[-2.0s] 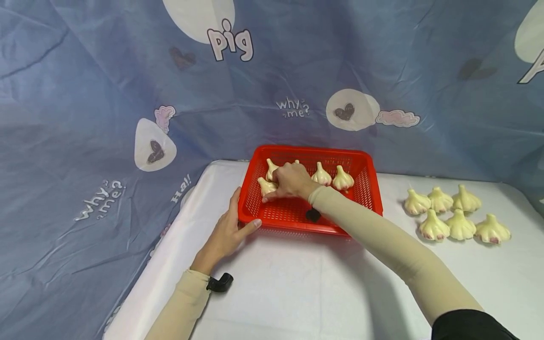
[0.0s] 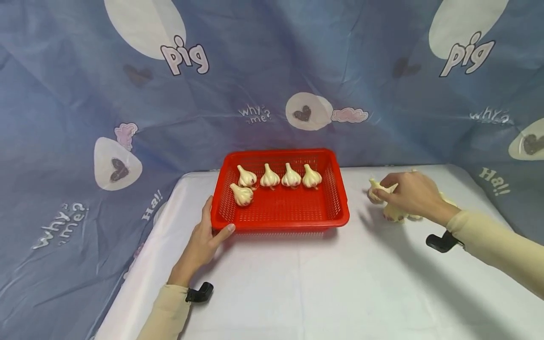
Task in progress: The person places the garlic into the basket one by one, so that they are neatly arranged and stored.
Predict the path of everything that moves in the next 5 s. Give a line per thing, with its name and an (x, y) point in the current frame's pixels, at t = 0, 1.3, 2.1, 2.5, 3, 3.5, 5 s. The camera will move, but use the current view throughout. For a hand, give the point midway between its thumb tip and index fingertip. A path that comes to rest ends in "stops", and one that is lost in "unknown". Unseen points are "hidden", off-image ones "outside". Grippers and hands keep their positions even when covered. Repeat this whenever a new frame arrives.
white garlic bulb: (394, 212) (394, 210) (392, 211) (394, 207) (393, 199) (382, 191) (340, 176)
right hand: (371, 189) (389, 219) (383, 213) (387, 208) (386, 204) (373, 196) (332, 183)

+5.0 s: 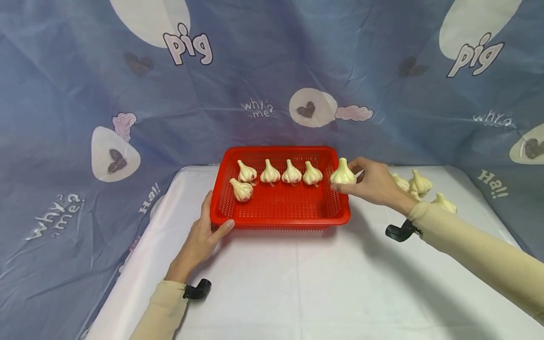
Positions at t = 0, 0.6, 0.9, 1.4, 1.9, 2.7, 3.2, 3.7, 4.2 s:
white garlic bulb: (343, 175) (315, 171) (305, 168) (294, 169) (285, 173) (272, 184) (266, 187) stops
right hand: (335, 181) (306, 177) (298, 171) (286, 175) (277, 178) (265, 190) (261, 195) stops

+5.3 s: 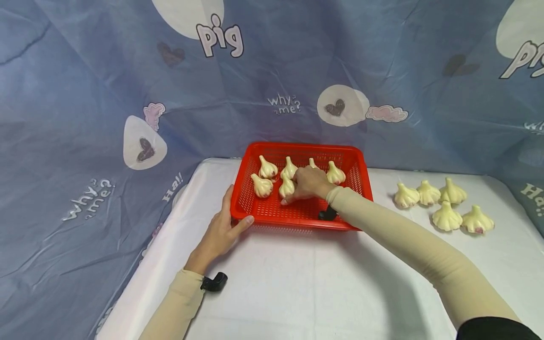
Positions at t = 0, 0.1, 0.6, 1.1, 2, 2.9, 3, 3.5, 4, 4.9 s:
white garlic bulb: (446, 218) (446, 218) (446, 218) (446, 218) (446, 218) (452, 217) (453, 217) (451, 215) (450, 215) (440, 198)
right hand: (285, 198) (284, 198) (286, 198) (307, 188) (434, 193) (443, 218) (442, 220) (441, 220) (438, 222) (429, 207)

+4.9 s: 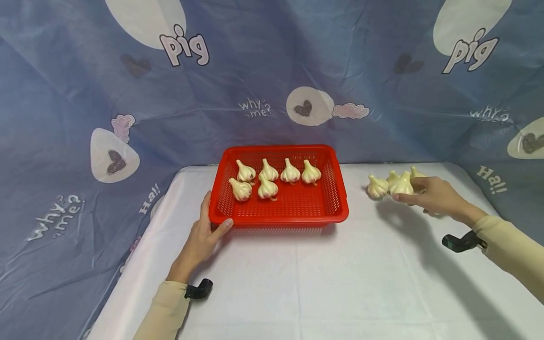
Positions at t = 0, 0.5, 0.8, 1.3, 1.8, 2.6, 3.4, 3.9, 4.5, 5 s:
white garlic bulb: (402, 186) (390, 178) (376, 173) (352, 166) (334, 161) (313, 166) (302, 168) (297, 174) (293, 180) (290, 185)
right hand: (395, 195) (380, 186) (366, 182) (345, 175) (326, 169) (305, 173) (294, 175) (294, 184) (289, 184) (286, 189)

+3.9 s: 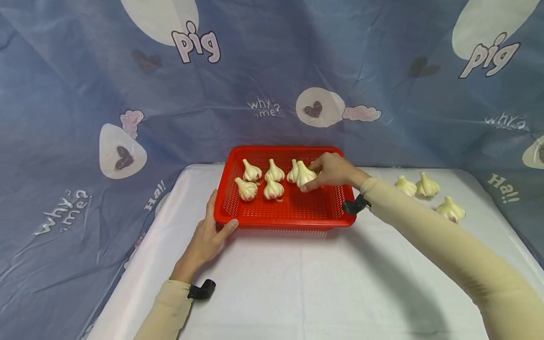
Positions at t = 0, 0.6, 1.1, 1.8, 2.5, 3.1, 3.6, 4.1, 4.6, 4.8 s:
white garlic bulb: (305, 176) (300, 182) (297, 187) (297, 188) (296, 189) (296, 190) (296, 190) stops
right hand: (301, 186) (297, 185) (293, 191) (292, 194) (291, 194) (292, 195) (294, 197) (296, 198) (298, 191) (304, 187)

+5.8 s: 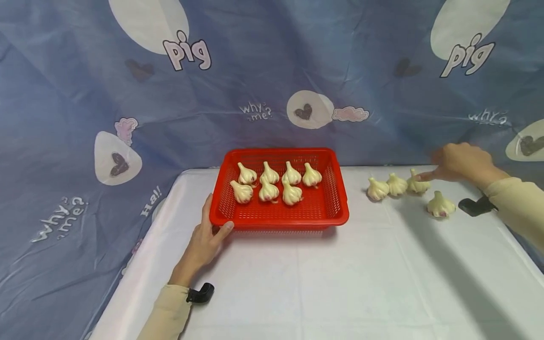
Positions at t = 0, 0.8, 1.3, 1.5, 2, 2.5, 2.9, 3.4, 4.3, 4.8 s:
white garlic bulb: (439, 206) (440, 205) (438, 205) (437, 204) (432, 199) (421, 195) (415, 192) (397, 189) (371, 173) (354, 167)
right hand: (418, 170) (437, 209) (435, 209) (432, 209) (425, 204) (416, 198) (410, 196) (391, 195) (365, 181) (351, 177)

